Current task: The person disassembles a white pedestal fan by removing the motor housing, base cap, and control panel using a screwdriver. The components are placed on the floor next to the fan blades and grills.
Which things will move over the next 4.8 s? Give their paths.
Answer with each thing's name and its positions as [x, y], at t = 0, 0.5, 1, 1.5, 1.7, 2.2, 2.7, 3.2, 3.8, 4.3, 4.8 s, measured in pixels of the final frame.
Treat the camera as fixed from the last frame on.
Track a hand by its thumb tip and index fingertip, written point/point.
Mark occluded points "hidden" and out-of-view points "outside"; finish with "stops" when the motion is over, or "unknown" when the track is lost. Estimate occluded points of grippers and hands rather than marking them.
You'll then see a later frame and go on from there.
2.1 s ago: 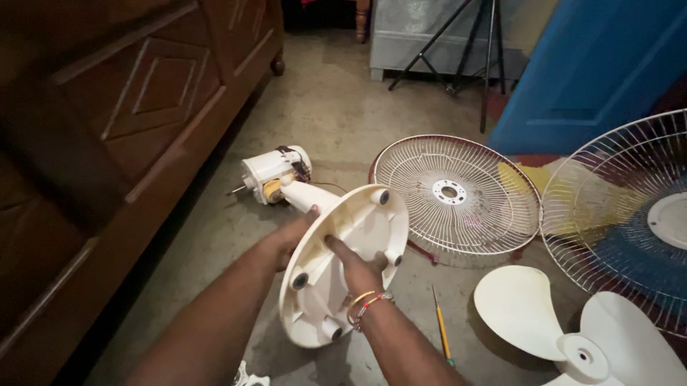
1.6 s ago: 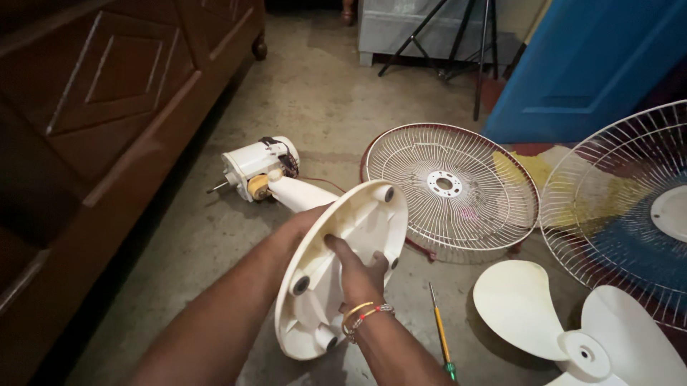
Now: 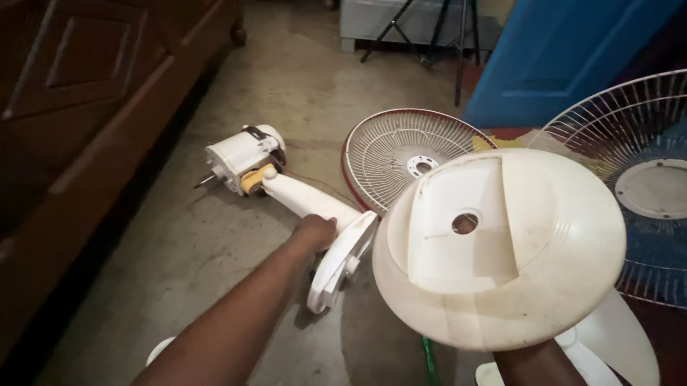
round white fan base: [499, 249] [337, 289] [198, 263] [190, 258] stops
white fan stand with motor: [301, 199] [293, 202] [293, 202] [293, 202] [293, 202] [293, 202] [309, 211] [306, 217] [295, 219] stops
yellow screwdriver with green handle: [427, 348] [427, 348] [427, 348] [427, 348] [427, 348] [427, 348] [439, 326] [459, 368] [446, 373] [428, 343] [426, 340]
left hand: [335, 213]/[324, 225] [265, 242]/[294, 245] [108, 251]/[141, 255] [110, 265]/[124, 268] [119, 253]/[109, 262] [181, 240]/[142, 232] [366, 270]/[343, 222] [321, 280]/[325, 237] [319, 256]/[312, 238] stops
right hand: [514, 235]/[485, 216] [376, 249]/[349, 236] [326, 273]/[302, 276] [350, 273]/[330, 275] [355, 265]/[337, 268] [395, 271]/[398, 276] [421, 309]/[432, 304] [404, 305]/[400, 307] [390, 312]/[393, 311] [396, 307]/[390, 310] [400, 306]/[391, 309]

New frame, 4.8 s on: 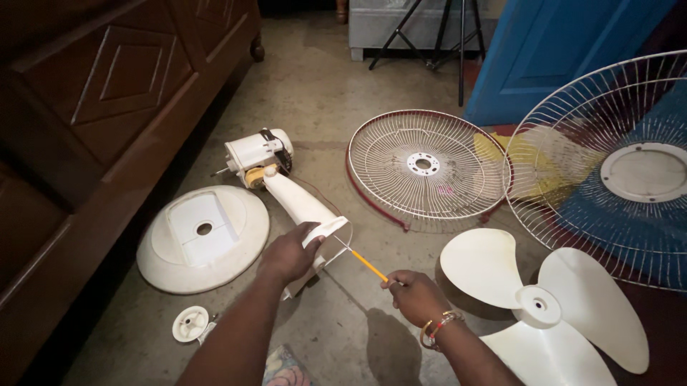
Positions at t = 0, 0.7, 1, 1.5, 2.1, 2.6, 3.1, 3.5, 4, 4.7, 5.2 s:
yellow screwdriver with green handle: [379, 274] [377, 275] [379, 275] [374, 278] [373, 275] [374, 262] [384, 263] [384, 259] [380, 262] [381, 264] [385, 265]
left hand: [321, 239]/[315, 226] [322, 238]/[316, 225] [322, 238]/[316, 226] [322, 239]/[316, 225] [323, 237]/[317, 224] [319, 236]/[312, 225] [312, 231]/[305, 232] [310, 231]/[302, 235] stops
right hand: [392, 284]/[385, 288] [392, 284]/[386, 287] [390, 283]/[384, 288] [384, 283]/[382, 303] [384, 278]/[392, 291] [390, 268]/[394, 280] [391, 275]/[396, 289] [403, 265]/[397, 285] [397, 266]/[401, 288] [394, 272]/[402, 282] [389, 283]/[408, 293]

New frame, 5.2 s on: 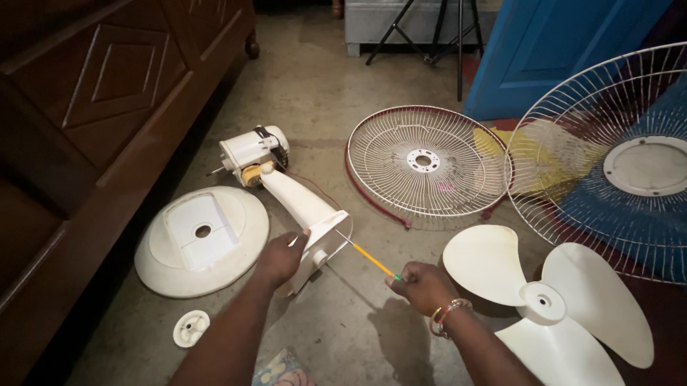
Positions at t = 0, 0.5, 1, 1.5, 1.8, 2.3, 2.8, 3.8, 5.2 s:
yellow screwdriver with green handle: [385, 269] [387, 268] [388, 268] [385, 272] [384, 275] [385, 272] [387, 271] [397, 273] [379, 286]
right hand: [389, 282]/[408, 291] [389, 277]/[404, 285] [398, 275]/[407, 288] [394, 276]/[396, 301] [384, 287]/[405, 293] [395, 281]/[404, 293] [392, 278]/[400, 294] [398, 282]/[403, 299] [384, 291]/[388, 297]

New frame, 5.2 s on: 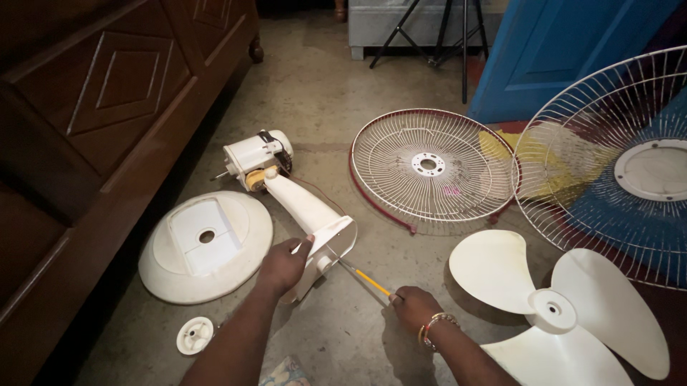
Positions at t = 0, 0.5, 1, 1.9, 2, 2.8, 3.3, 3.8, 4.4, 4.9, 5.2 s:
right hand: [391, 297]/[395, 302] [392, 297]/[396, 303] [390, 296]/[395, 303] [386, 305]/[401, 313] [385, 303]/[401, 311] [387, 295]/[399, 318] [391, 302]/[401, 323] [389, 293]/[400, 316] [386, 302]/[399, 311] [387, 298]/[400, 311] [387, 300]/[401, 305]

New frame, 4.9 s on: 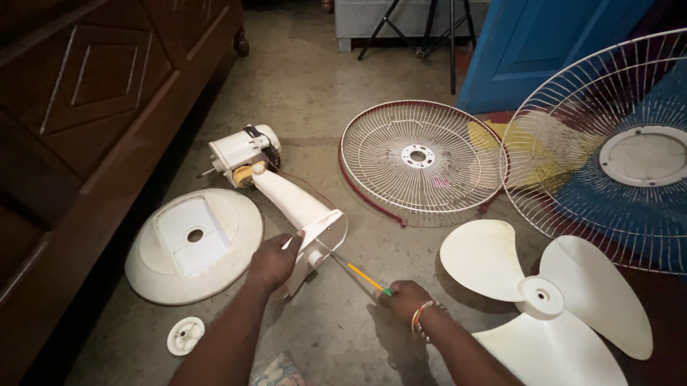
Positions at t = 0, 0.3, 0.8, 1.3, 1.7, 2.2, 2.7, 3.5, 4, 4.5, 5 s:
left hand: [302, 234]/[291, 238] [299, 235]/[293, 241] [299, 234]/[293, 239] [299, 234]/[293, 240] [300, 235]/[292, 239] [300, 235]/[294, 240] [300, 236]/[293, 240] [299, 236]/[293, 240] [299, 236]/[292, 240] [306, 234]/[300, 240] [285, 242]/[296, 248]
right hand: [377, 293]/[391, 305] [377, 295]/[391, 299] [380, 288]/[390, 298] [381, 290]/[393, 301] [382, 288]/[393, 296] [383, 287]/[395, 299] [383, 290]/[395, 301] [385, 281]/[393, 302] [379, 282]/[389, 297] [386, 294]/[405, 285] [392, 291]/[401, 287]

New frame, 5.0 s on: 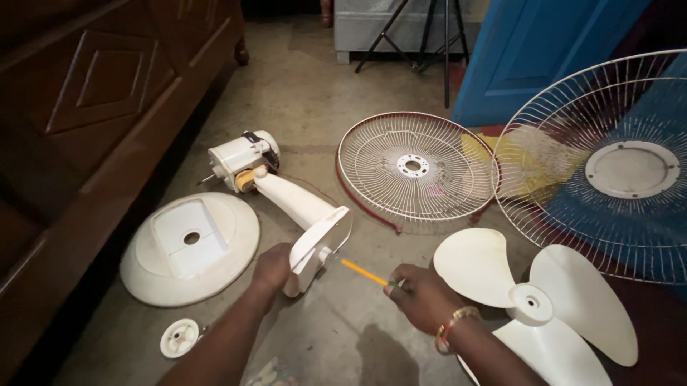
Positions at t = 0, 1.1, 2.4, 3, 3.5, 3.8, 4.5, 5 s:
yellow screwdriver with green handle: [380, 281] [363, 297] [362, 297] [359, 299] [355, 302] [358, 294] [358, 300] [346, 310]
left hand: [285, 245]/[296, 252] [285, 239]/[288, 257] [284, 240]/[288, 258] [285, 247]/[286, 262] [281, 242]/[285, 260] [284, 246]/[283, 257] [283, 240]/[286, 257] [284, 240]/[289, 263]
right hand: [389, 293]/[398, 290] [370, 304]/[373, 307] [368, 302]/[370, 311] [363, 310]/[376, 318] [361, 307]/[371, 328] [363, 298]/[374, 315] [367, 297]/[374, 324] [349, 309]/[350, 340]

